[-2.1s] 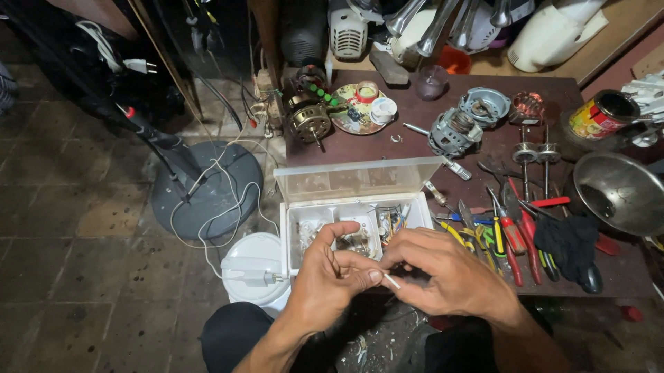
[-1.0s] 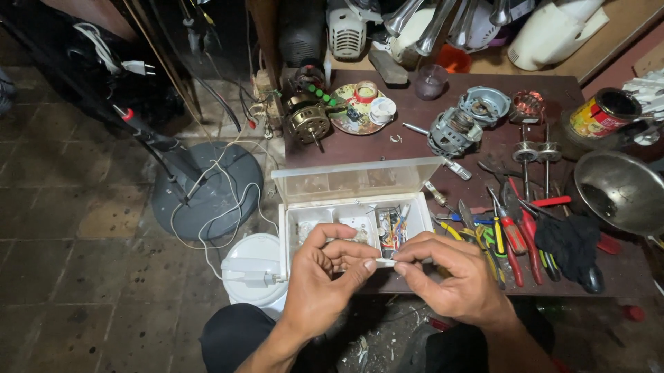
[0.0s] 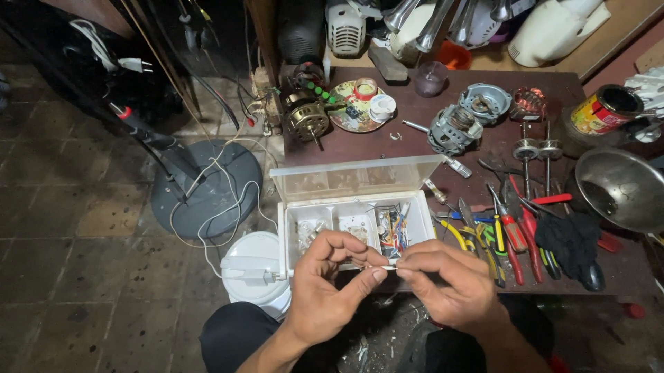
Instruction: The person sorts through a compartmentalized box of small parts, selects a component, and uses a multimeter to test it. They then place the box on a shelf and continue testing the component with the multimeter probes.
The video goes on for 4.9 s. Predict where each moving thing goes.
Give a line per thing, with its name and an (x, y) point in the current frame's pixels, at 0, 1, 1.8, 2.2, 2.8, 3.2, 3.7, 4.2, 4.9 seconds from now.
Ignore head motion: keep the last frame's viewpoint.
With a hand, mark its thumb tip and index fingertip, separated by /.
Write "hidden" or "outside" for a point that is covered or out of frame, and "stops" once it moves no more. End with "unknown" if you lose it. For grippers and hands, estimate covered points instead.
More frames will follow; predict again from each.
small white component with wire leads: (390, 266) (389, 273) (389, 283) (388, 274) (387, 274) (388, 274) (398, 246) hidden hidden
left hand: (383, 272)/(364, 252) (384, 275)/(364, 253) (381, 276)/(350, 275) (377, 270)/(344, 276) (376, 269)/(342, 278) (378, 268)/(348, 275) (366, 258)/(363, 242) (282, 203)/(264, 195) (287, 200)/(301, 194)
right hand: (402, 274)/(402, 267) (402, 281)/(396, 269) (400, 284)/(397, 283) (402, 277)/(398, 270) (391, 280)/(396, 273) (393, 281)/(397, 275) (413, 253)/(411, 254) (428, 232)/(427, 228) (425, 240)/(429, 228)

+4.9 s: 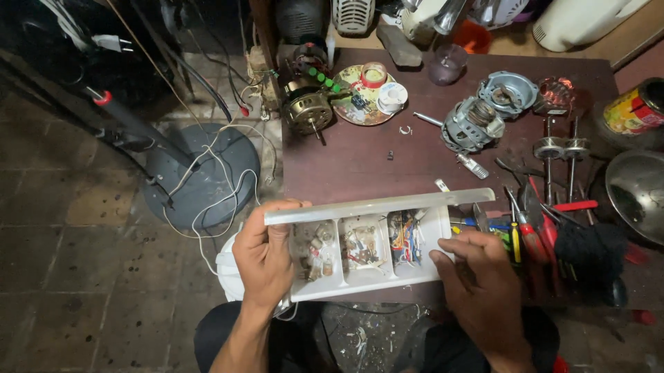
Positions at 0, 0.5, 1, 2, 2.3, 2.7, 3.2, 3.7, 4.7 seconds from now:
white compartment box with translucent lid: (368, 247) (371, 260) (364, 261) (367, 262) (363, 259) (366, 259) stops
bent white sleeved wire component: hidden hidden hidden (373, 284) (416, 292) (446, 322) (445, 325) (444, 321) (441, 317)
left hand: (282, 217)/(299, 206) (288, 234)/(302, 219) (284, 235)/(300, 222) (283, 234)/(299, 221) (281, 227)/(298, 216) stops
right hand: (437, 257)/(443, 244) (376, 259)/(370, 244) (375, 255)/(374, 267) (397, 285)/(407, 288) (435, 264)/(430, 277) (461, 290)/(453, 304) (465, 302)/(456, 308) (464, 307)/(459, 307) (443, 286)/(426, 277)

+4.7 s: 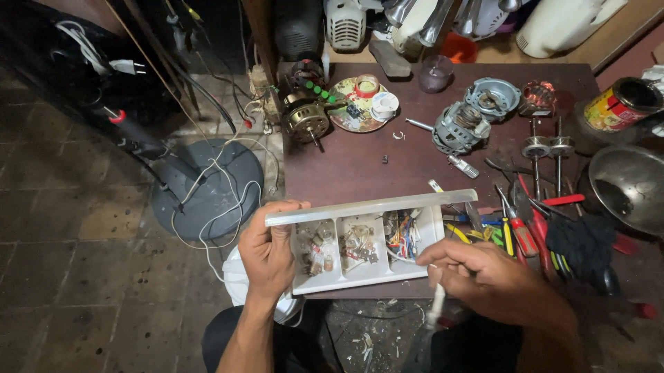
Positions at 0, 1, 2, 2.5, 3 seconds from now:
white compartment box with translucent lid: (365, 243) (364, 243) (359, 243) (359, 227) (376, 250)
bent white sleeved wire component: (437, 305) (405, 283) hidden hidden hidden
thin white wire piece: (403, 257) (378, 240) hidden hidden hidden
left hand: (284, 217)/(297, 208) (283, 217)/(297, 207) (281, 217)/(298, 206) (283, 211)/(283, 186) (306, 256)/(312, 264)
right hand: (437, 274)/(422, 268) (410, 255)/(395, 248) (372, 268)/(374, 239) (468, 258)/(471, 230) (439, 270)/(448, 248)

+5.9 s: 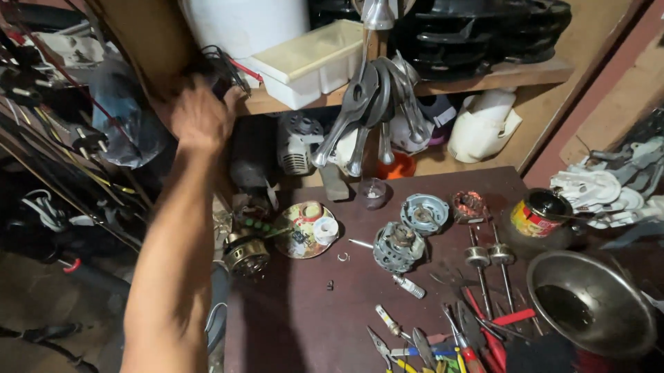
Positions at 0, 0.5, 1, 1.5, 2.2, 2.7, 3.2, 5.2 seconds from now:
analog multimeter: (220, 75) (215, 69) (273, 268) outside outside outside outside outside
red test probe: (245, 70) (236, 64) (315, 334) outside outside outside outside hidden
black test probe: hidden (232, 74) (281, 369) outside hidden hidden hidden hidden
left hand: (232, 84)/(200, 88) (212, 88)/(189, 75) (265, 322)/(224, 279) outside outside outside outside outside

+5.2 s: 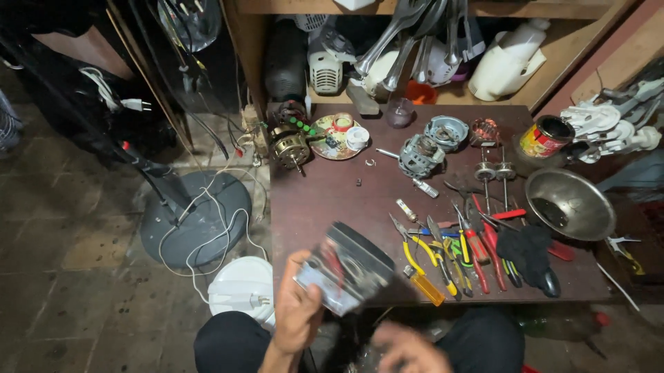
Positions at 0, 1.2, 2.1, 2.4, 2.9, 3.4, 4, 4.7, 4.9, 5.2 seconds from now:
analog multimeter: (344, 269) (373, 289) (346, 256) (343, 253) (345, 255) (345, 256) (346, 250) (343, 255) stops
red test probe: hidden hidden (265, 271) (231, 243) (186, 206) (236, 217) (328, 237) (399, 308) (393, 313) (405, 316)
black test probe: hidden hidden hidden hidden hidden hidden (360, 262) (357, 251) (344, 278) (364, 290)
left hand: (316, 287)/(320, 257) (350, 343)/(362, 350) (257, 210)/(250, 180) (249, 202)/(254, 181) (148, 206)/(151, 195) (71, 341)/(65, 344) (335, 259)/(349, 262) (372, 307)/(372, 310) (367, 324)/(375, 316) (349, 326)/(347, 302)
right hand: (386, 369)/(391, 351) (411, 271)/(402, 260) (368, 258)/(377, 250) (341, 284)/(357, 262) (342, 284)/(357, 264) (342, 284)/(356, 264) (344, 281)/(358, 266) (377, 300)/(361, 276) (370, 303)/(354, 298) (379, 311)/(363, 309)

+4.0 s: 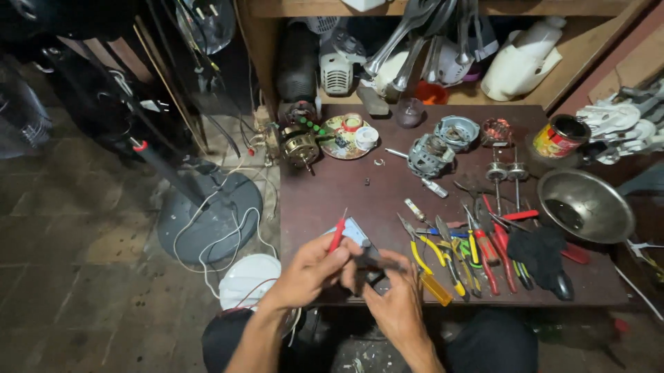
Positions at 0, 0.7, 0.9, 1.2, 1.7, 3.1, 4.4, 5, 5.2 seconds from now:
red test probe: (337, 234) (406, 304) (401, 310) (413, 313) hidden (430, 281) (388, 307) (386, 304) (381, 299)
black test probe: (368, 259) (365, 248) (352, 275) (372, 286) (369, 324) (352, 319) hidden hidden hidden
small LED bulb with metal base: (415, 210) (415, 210) (415, 210) (415, 210) (415, 210) (415, 210) (338, 289) (337, 291) (324, 291)
left hand: (344, 255)/(357, 259) (380, 304)/(380, 306) (375, 321)/(383, 313) (356, 320)/(355, 298) (352, 312)/(359, 300) (347, 304)/(352, 298) (335, 298)/(339, 333) (335, 292)/(342, 320) (323, 291)/(344, 293)
right hand: (353, 279)/(367, 265) (384, 296)/(369, 272) (377, 300)/(362, 295) (386, 307)/(371, 306) (398, 322)/(382, 329) (401, 274)/(408, 260) (347, 308)/(348, 297) (348, 303)/(353, 290) (337, 310)/(345, 285)

